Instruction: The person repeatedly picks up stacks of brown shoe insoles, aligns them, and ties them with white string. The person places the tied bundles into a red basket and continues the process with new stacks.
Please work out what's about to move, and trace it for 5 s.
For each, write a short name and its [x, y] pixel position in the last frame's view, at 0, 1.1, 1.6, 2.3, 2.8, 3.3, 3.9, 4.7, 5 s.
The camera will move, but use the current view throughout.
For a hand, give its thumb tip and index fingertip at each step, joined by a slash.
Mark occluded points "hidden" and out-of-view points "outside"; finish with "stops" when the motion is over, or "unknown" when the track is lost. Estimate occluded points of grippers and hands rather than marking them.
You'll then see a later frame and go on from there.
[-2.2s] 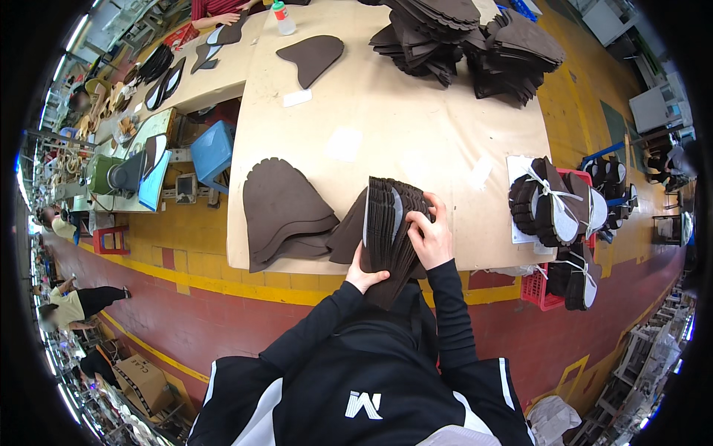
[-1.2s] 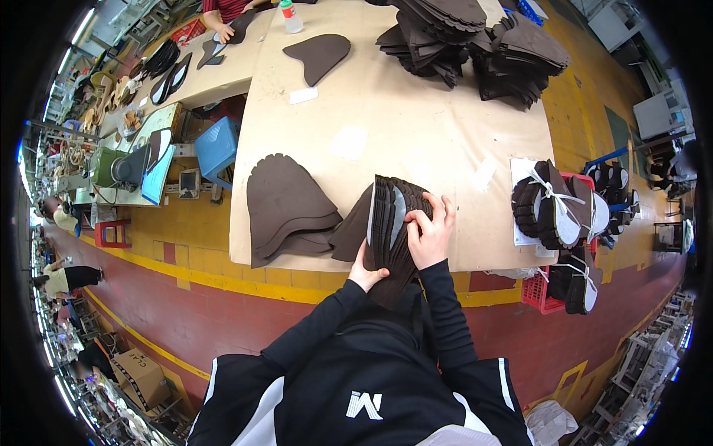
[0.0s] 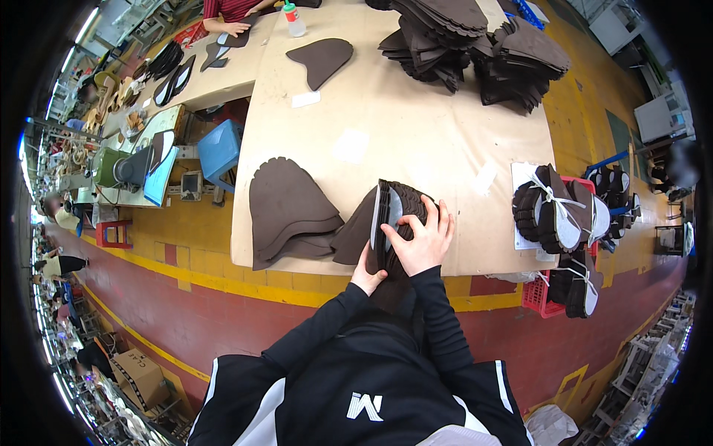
stack of brown shoe pieces: [405, 221] [452, 252] [467, 279] [414, 276] [487, 260] [491, 235] [484, 235] stops
stack of brown shoe pieces: [289, 204] [289, 204] [289, 204] [289, 204] [289, 204] [289, 204] [287, 204] [275, 222] [283, 237]
thin stack of brown shoe pieces: [378, 225] [407, 222] [387, 220] stops
left hand: [387, 275]/[367, 240] [382, 259]/[394, 255] [403, 216]/[413, 217] [387, 212]/[425, 225] [465, 250]/[468, 238] [465, 231]/[457, 214] [272, 224]/[260, 224] [271, 232]/[267, 226] [272, 243]/[255, 220]
right hand: [394, 225]/[406, 225] [461, 269]/[482, 248] [462, 304]/[493, 273] [441, 304]/[438, 286] [500, 269]/[501, 260] [498, 248]/[497, 243] [420, 187]/[419, 180] [293, 233]/[297, 215] [311, 226]/[312, 195]

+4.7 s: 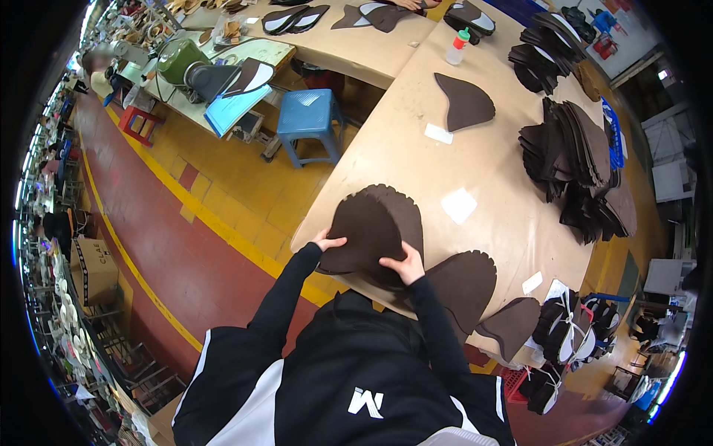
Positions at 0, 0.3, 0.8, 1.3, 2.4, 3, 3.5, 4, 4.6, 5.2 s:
stack of brown shoe pieces: [362, 236] [379, 264] [397, 235] [378, 235] [382, 239] [384, 241] [385, 244] [371, 248] [383, 241] [409, 251]
left hand: [345, 239]/[336, 226] [354, 257]/[350, 228] [377, 241]/[357, 223] [356, 259]/[352, 236] [357, 252]/[361, 208] [363, 243]/[373, 217] [361, 243]/[367, 223] [350, 243]/[352, 232] [358, 258]/[368, 228] [365, 321]/[388, 295]
right hand: [383, 261]/[390, 244] [404, 263]/[420, 238] [417, 246]/[424, 238] [403, 261]/[415, 247] [388, 260]/[431, 209] [438, 224]/[455, 208] [396, 257]/[429, 224] [393, 253]/[395, 238] [402, 258]/[407, 239] [430, 258]/[424, 216]

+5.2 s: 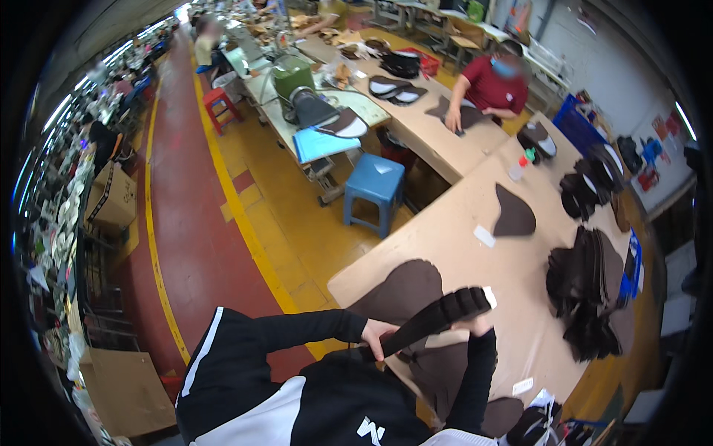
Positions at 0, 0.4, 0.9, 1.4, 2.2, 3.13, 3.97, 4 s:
stack of brown shoe pieces: [435, 318] [418, 308] [409, 305] [408, 305] [412, 310] stops
left hand: [378, 363]/[404, 349] [391, 351]/[395, 339] [393, 346]/[393, 330] [392, 347]/[392, 332] [391, 351]/[390, 334] stops
right hand: [446, 332]/[453, 295] [428, 314]/[428, 291] [425, 309]/[432, 297] [430, 312]/[430, 308] [434, 310]/[436, 307] [431, 312]/[432, 311] [416, 310]/[425, 312] [416, 310]/[425, 312]

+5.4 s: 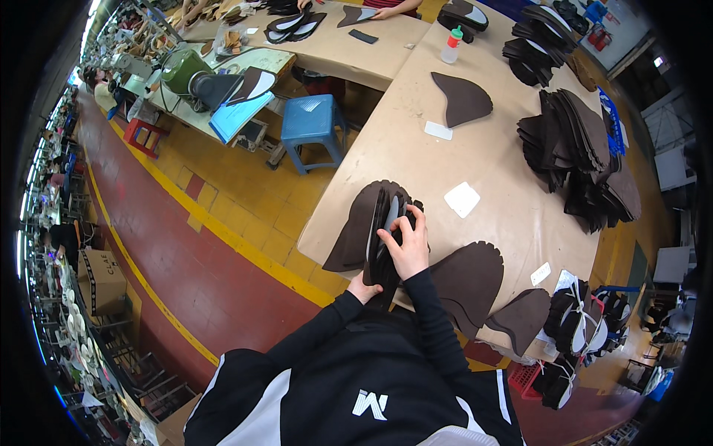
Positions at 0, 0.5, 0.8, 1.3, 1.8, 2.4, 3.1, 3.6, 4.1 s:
left hand: [383, 288]/[377, 265] [389, 287]/[380, 266] [388, 284]/[387, 270] [392, 265]/[396, 270] [370, 237]/[362, 214] [374, 236]/[362, 209] [365, 257]/[366, 230] [365, 246]/[358, 210] [364, 241]/[364, 231]
right hand: [385, 233]/[398, 230] [386, 238]/[397, 227] [414, 236]/[437, 217] unknown

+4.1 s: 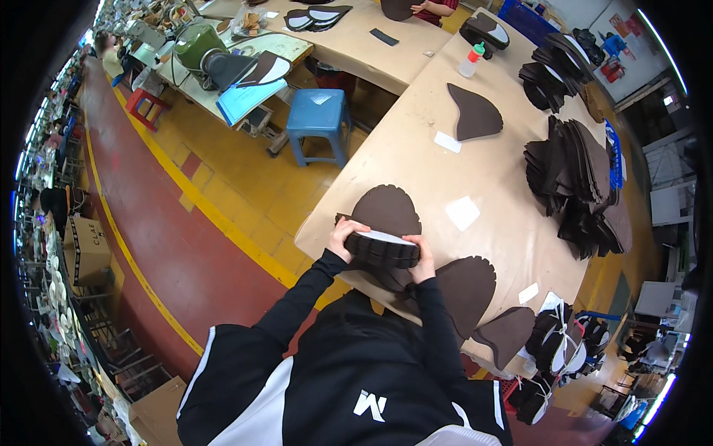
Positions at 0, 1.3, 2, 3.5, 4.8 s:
stack of brown shoe pieces: [381, 249] [395, 244] [385, 250] stops
left hand: [364, 244]/[365, 233] [382, 292]/[368, 246] [376, 293]/[358, 250] stops
right hand: [406, 254]/[408, 238] [418, 231]/[418, 218] [414, 248]/[422, 228] [405, 241]/[408, 232] [404, 242]/[396, 223]

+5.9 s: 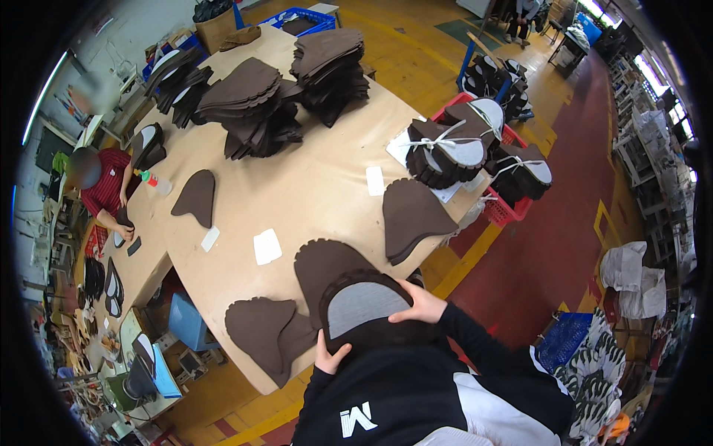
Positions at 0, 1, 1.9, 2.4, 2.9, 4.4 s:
stack of brown shoe pieces: [370, 314] [401, 230] [424, 244] [402, 244] [407, 229] [407, 229]
left hand: [348, 344]/[329, 323] [395, 240]/[385, 242] [402, 254]/[386, 238] [395, 261]/[382, 262] [379, 251]/[366, 245] [424, 240]/[417, 232]
right hand: [390, 318]/[389, 280] [426, 220]/[423, 213] [439, 225]/[433, 209] [449, 220]/[446, 215] [468, 227]/[468, 227] [499, 315]/[500, 317]

